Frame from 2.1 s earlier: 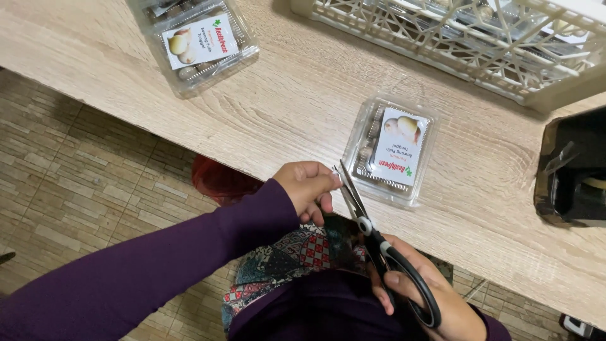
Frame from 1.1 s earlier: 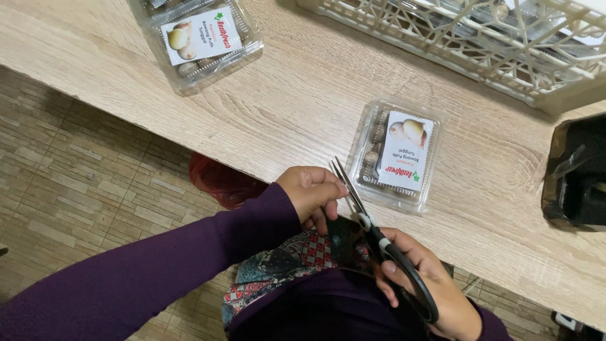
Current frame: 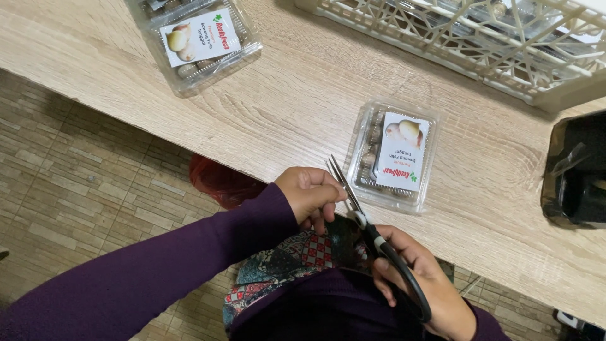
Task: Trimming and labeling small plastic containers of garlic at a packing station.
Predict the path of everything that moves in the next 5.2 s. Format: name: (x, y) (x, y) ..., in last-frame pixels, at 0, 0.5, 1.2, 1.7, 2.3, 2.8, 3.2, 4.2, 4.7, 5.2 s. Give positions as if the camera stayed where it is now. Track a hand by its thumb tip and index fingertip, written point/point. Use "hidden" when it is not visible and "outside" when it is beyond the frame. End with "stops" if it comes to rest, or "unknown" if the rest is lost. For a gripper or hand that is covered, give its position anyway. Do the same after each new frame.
black and grey scissors: (369, 230) (367, 229) (545, 236) (488, 270) (483, 283) (511, 282) (501, 278) (482, 279) (463, 251) (480, 247)
clear labeled garlic container: (394, 155) (394, 155) (394, 155) (394, 155) (401, 160) (399, 183) (388, 183) (369, 183) (384, 171) (377, 171)
left hand: (344, 195)/(342, 199) (345, 199)/(343, 203) (182, 190)/(160, 149) (398, 196)/(402, 210) (464, 225)/(469, 177) (447, 211)/(435, 181) (436, 207)/(437, 180) (431, 198)/(451, 183) (428, 173)/(407, 113) (427, 227)/(450, 232)
right hand: (373, 260)/(358, 236) (368, 258)/(358, 236) (555, 288)/(512, 226) (493, 310)/(467, 265) (493, 314)/(460, 285) (528, 318)/(483, 271) (517, 315)/(474, 268) (497, 315)/(460, 276) (479, 284)/(436, 266) (498, 279)/(454, 245)

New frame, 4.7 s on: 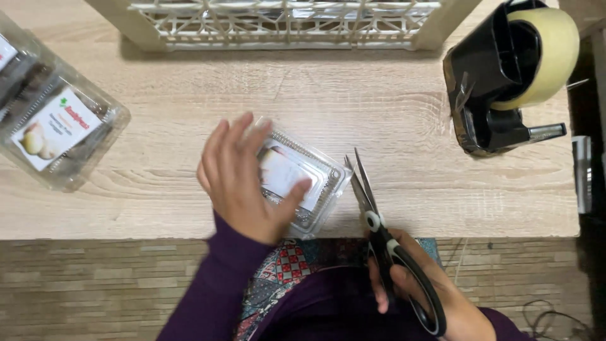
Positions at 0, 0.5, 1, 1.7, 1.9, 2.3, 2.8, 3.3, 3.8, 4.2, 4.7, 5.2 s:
black and grey scissors: (380, 234) (395, 223) (380, 250) (376, 255) (376, 253) (378, 255) (378, 251) (378, 250) (377, 247) (379, 253) (379, 250) (384, 257)
clear labeled garlic container: (294, 178) (287, 180) (280, 179) (296, 194) (297, 195) (298, 193) (300, 193) (304, 195) (304, 195) (304, 194) (303, 193) (301, 189)
left hand: (305, 179)/(267, 125) (347, 219)/(378, 210) (318, 213)/(345, 201) (335, 234)/(361, 219) (336, 233)/(363, 219) (334, 231)/(361, 219) (337, 231)/(362, 222) (343, 231)/(370, 221) (341, 232)/(371, 227) (341, 235)/(367, 221) (338, 234)/(363, 220) (333, 232)/(355, 217)
right hand: (394, 267)/(365, 255) (411, 255)/(379, 225) (397, 286)/(366, 250) (390, 287)/(367, 252) (387, 284)/(366, 252) (394, 289)/(364, 251) (393, 285)/(367, 249) (400, 277)/(359, 244) (394, 276)/(364, 238) (403, 281)/(362, 242) (397, 282)/(368, 246) (411, 293)/(367, 252)

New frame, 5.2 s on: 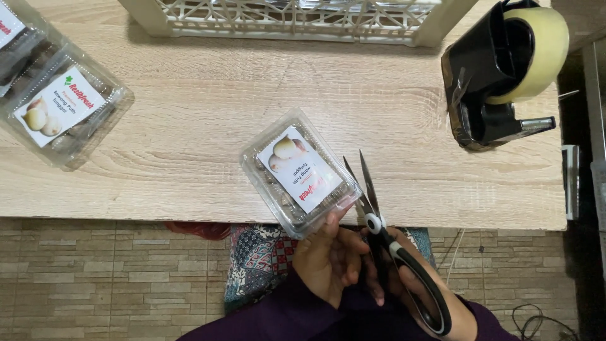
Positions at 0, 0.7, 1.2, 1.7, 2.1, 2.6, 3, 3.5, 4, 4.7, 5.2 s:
black and grey scissors: (380, 236) (374, 226) (373, 223) (374, 219) (378, 226) (376, 229) (376, 232) (374, 232) (371, 232) (369, 234) (425, 201)
clear labeled garlic container: (300, 173) (303, 178) (304, 181) (307, 181) (300, 168) (297, 167) (295, 166) (292, 165) (292, 162) (289, 160) (287, 166)
left hand: (330, 215)/(352, 202) (340, 213)/(369, 253) (346, 215)/(369, 222) (350, 215)/(379, 225) (331, 209)/(356, 194) (327, 211)/(350, 195) (323, 210)/(348, 195) (320, 209)/(345, 199) (319, 208)/(347, 218) (325, 192)/(345, 211) (326, 204)/(339, 241)
right hand: (406, 268)/(363, 233) (392, 256)/(362, 223) (390, 252)/(364, 222) (385, 251)/(367, 220) (406, 256)/(365, 224) (397, 256)/(363, 226) (398, 258)/(367, 229) (394, 261)/(365, 232) (388, 263)/(362, 232) (383, 267)/(368, 232) (429, 240)/(430, 193)

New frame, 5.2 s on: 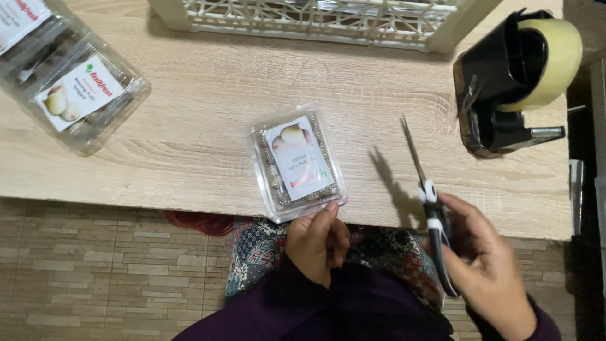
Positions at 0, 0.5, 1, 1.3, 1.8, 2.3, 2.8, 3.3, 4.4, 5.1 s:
black and grey scissors: (432, 204) (412, 112) (406, 105) (406, 105) (406, 105) (365, 96) (338, 89) (338, 89) (320, 88) (254, 98)
clear labeled garlic container: (296, 163) (311, 173) (314, 169) (312, 170) (334, 182) (291, 166) (295, 177) (364, 153) (369, 133) (369, 133)
left hand: (333, 202)/(344, 240) (346, 214)/(366, 213) (349, 207)/(367, 214) (347, 211)/(368, 214) (341, 226)/(347, 260) (237, 179)/(233, 195) (248, 137)/(254, 150) (351, 203)/(349, 174) (277, 131)/(268, 121) (344, 184)/(335, 153)
right hand: (433, 243)/(436, 197) (425, 151)/(426, 126) (375, 214)/(370, 187) (373, 210)/(368, 196) (392, 190)/(388, 198) (389, 160)/(382, 143) (346, 178)/(335, 155) (412, 166)/(403, 159) (457, 185)/(454, 183) (449, 184)/(447, 180)

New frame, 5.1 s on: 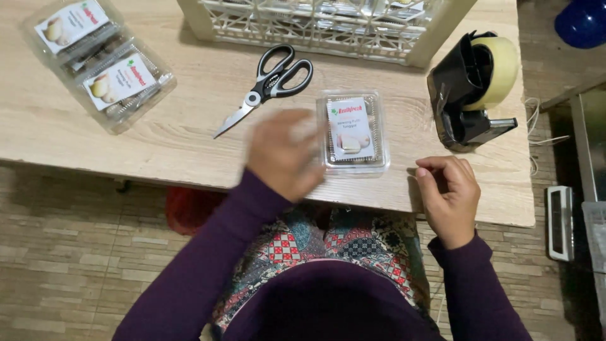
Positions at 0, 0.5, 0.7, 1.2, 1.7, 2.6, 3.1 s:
strip of clear tape: hidden hidden hidden (489, 111) (506, 145) (481, 170) (476, 169)
left hand: (333, 162)/(325, 135) (445, 163)/(451, 131) (492, 139)/(483, 121) (485, 141)/(478, 122) (486, 138)/(475, 124) (498, 140)/(495, 144) (484, 137)/(485, 144)
right hand: (422, 167)/(420, 165) (524, 151)/(535, 137) (517, 115)/(492, 118) (500, 113)/(494, 116) (525, 185)/(519, 193) (474, 202)/(465, 199) (474, 199)/(465, 198)

